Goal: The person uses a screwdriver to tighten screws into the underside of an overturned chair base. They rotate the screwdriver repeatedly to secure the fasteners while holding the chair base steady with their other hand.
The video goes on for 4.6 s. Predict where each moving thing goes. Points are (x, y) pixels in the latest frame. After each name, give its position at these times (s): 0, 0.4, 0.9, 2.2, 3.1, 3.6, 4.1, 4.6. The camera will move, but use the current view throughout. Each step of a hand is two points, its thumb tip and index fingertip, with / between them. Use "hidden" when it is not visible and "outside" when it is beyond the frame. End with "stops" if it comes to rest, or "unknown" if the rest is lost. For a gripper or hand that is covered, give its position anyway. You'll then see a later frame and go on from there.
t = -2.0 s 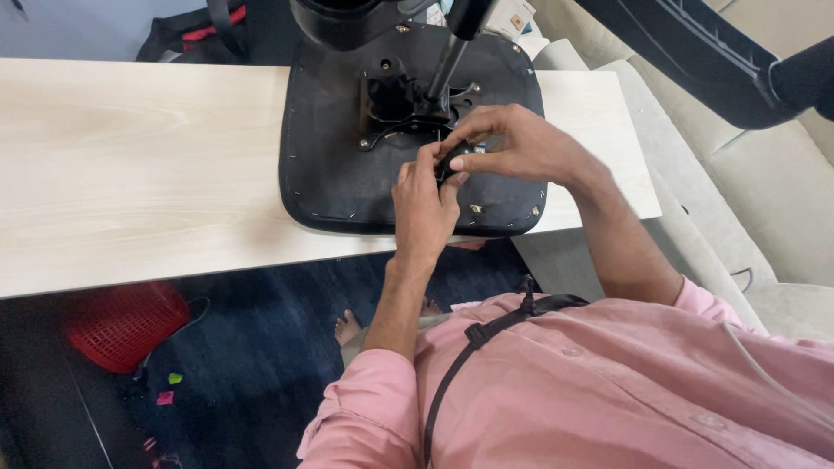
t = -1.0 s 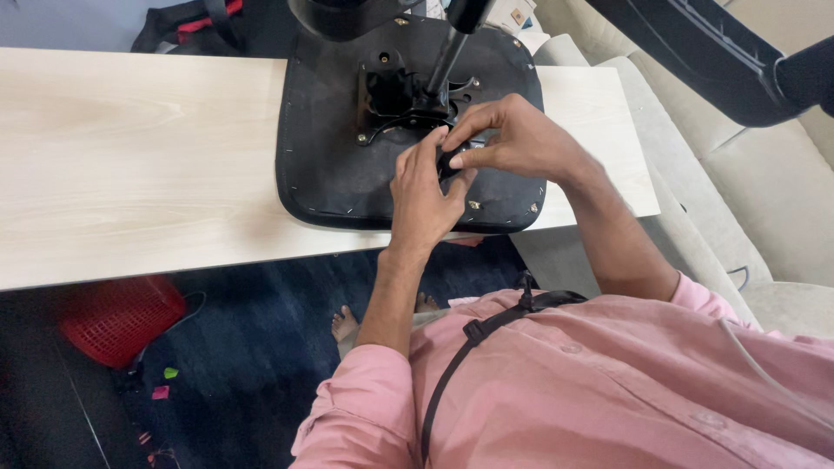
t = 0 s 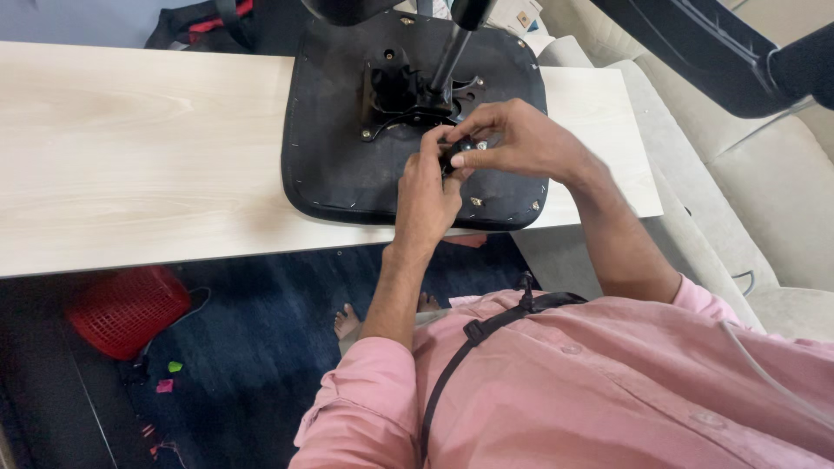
left hand: (471, 168)/(450, 123) (461, 170)/(444, 119) (467, 175)/(442, 119) stops

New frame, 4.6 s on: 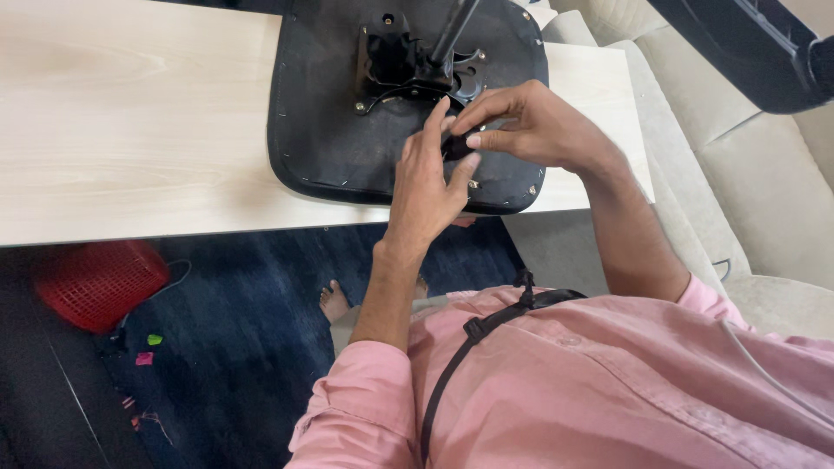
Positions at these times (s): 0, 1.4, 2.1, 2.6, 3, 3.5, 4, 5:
left hand: (476, 161)/(444, 98) (466, 157)/(435, 116) (465, 150)/(444, 121) (468, 155)/(450, 114) (469, 154)/(450, 116) (469, 164)/(444, 119) (474, 163)/(446, 141) (472, 159)/(458, 128)
right hand: (466, 145)/(452, 130) (457, 138)/(454, 114) (458, 150)/(442, 124) (457, 150)/(444, 125) (459, 150)/(446, 123) (464, 146)/(464, 124) (465, 150)/(465, 131) (473, 161)/(457, 136)

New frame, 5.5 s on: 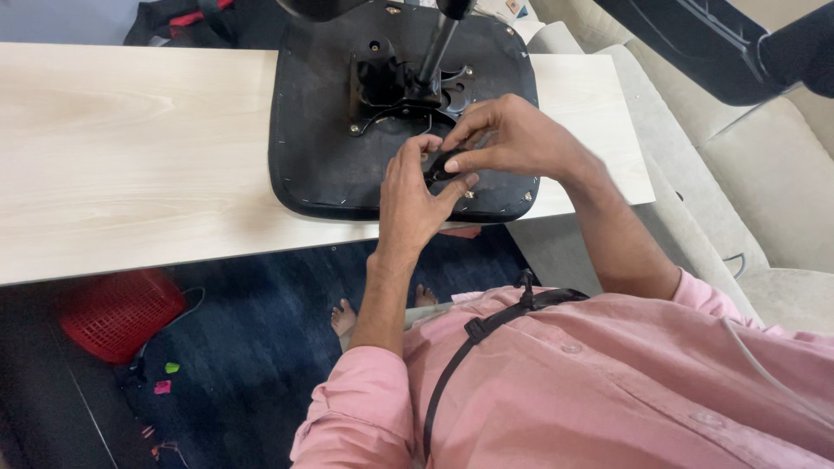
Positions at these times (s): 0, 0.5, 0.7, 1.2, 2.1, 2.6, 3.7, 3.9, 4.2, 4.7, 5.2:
black-handled screwdriver: (443, 165) (438, 156) (441, 159) (435, 157) (437, 159) (437, 157) (435, 155) stops
left hand: (472, 181)/(436, 147) (463, 167)/(436, 146) (468, 176)/(434, 134) (463, 173)/(430, 145) (454, 175)/(428, 151) (452, 163)/(430, 139) (447, 166)/(427, 144) (448, 169)/(416, 128) (454, 171)/(434, 132) (449, 157)/(426, 126) (458, 167)/(430, 135)
right hand: (453, 169)/(447, 149) (447, 158)/(438, 140) (453, 162)/(439, 144) (444, 159)/(439, 138) (444, 171)/(432, 145) (450, 166)/(434, 146) (442, 168)/(431, 139) (450, 148)/(439, 132) (447, 159)/(427, 139) (437, 153)/(422, 134) (442, 155)/(434, 134)

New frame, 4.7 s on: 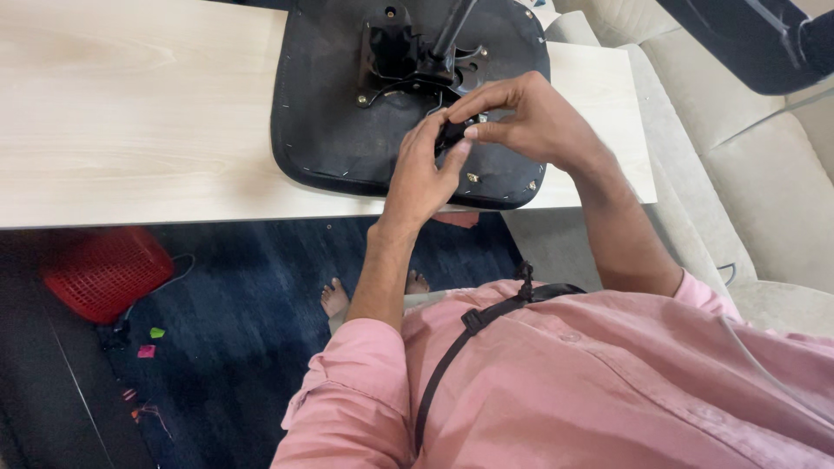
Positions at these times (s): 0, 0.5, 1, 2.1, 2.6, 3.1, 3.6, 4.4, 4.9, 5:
left hand: (470, 140)/(450, 107) (479, 152)/(452, 117) (472, 149)/(450, 123) (465, 149)/(434, 104) (485, 150)/(451, 111) (466, 150)/(432, 101) (461, 146)/(435, 97) (462, 155)/(438, 101) (454, 146)/(432, 96) (457, 144)/(430, 91)
right hand: (461, 135)/(447, 114) (465, 138)/(458, 115) (464, 145)/(459, 116) (463, 132)/(462, 106) (451, 125)/(466, 125) (455, 145)/(454, 118) (453, 136)/(446, 111) (454, 151)/(443, 123) (450, 147)/(434, 109) (452, 142)/(432, 111)

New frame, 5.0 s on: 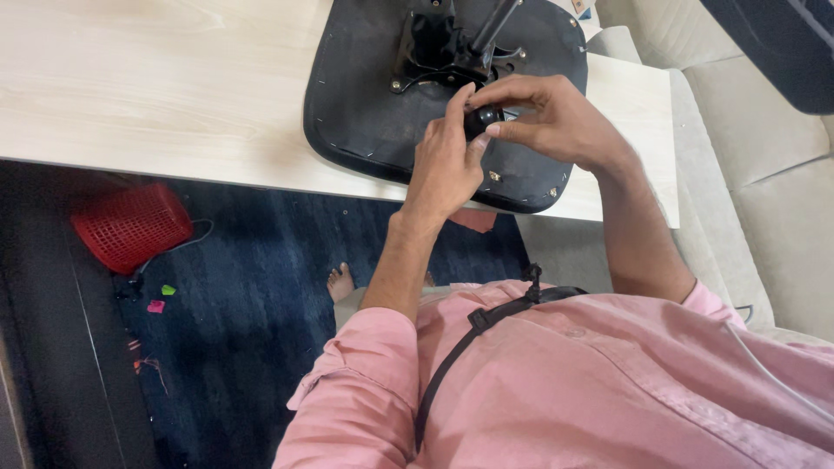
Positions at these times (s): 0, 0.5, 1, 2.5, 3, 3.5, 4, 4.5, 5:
left hand: (488, 140)/(467, 84) (492, 147)/(467, 84) (505, 148)/(471, 87) (498, 144)/(473, 89) (491, 138)/(468, 87) (483, 140)/(466, 83) (486, 138)/(464, 81) (483, 140)/(461, 80) (488, 134)/(460, 84)

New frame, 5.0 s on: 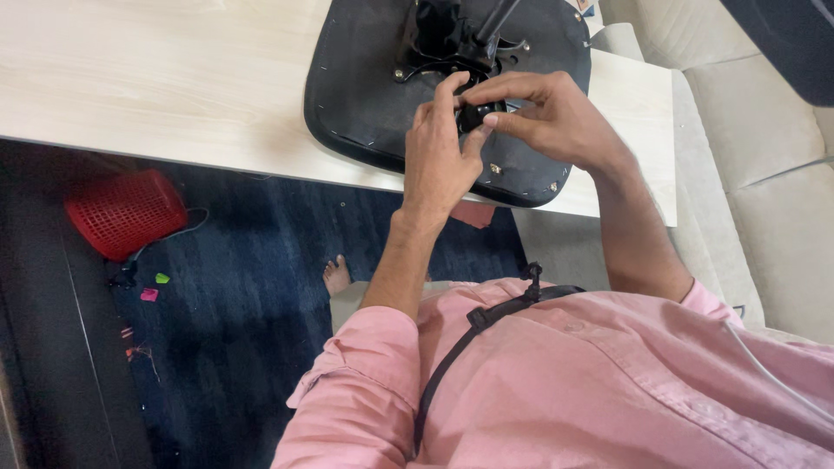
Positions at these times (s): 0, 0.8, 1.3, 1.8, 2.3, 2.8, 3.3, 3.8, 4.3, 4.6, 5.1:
black-handled screwdriver: (476, 115) (475, 119) (479, 115) (471, 123) (469, 121) (469, 121) (465, 119) (471, 126) (465, 127) (461, 125) (461, 121)
left hand: (492, 129)/(466, 76) (503, 134)/(456, 65) (506, 141)/(463, 70) (493, 141)/(466, 102) (488, 140)/(465, 109) (487, 143)/(462, 115) (476, 136)/(464, 104) (484, 146)/(476, 114) (481, 148)/(463, 115) (476, 145)/(460, 120) (469, 139)/(466, 105)
right hand: (485, 121)/(469, 99) (489, 119)/(471, 105) (481, 113)/(471, 96) (479, 127)/(480, 107) (480, 114)/(480, 104) (478, 119)/(476, 99) (467, 131)/(463, 102) (475, 126)/(465, 106) (465, 130)/(458, 110) stops

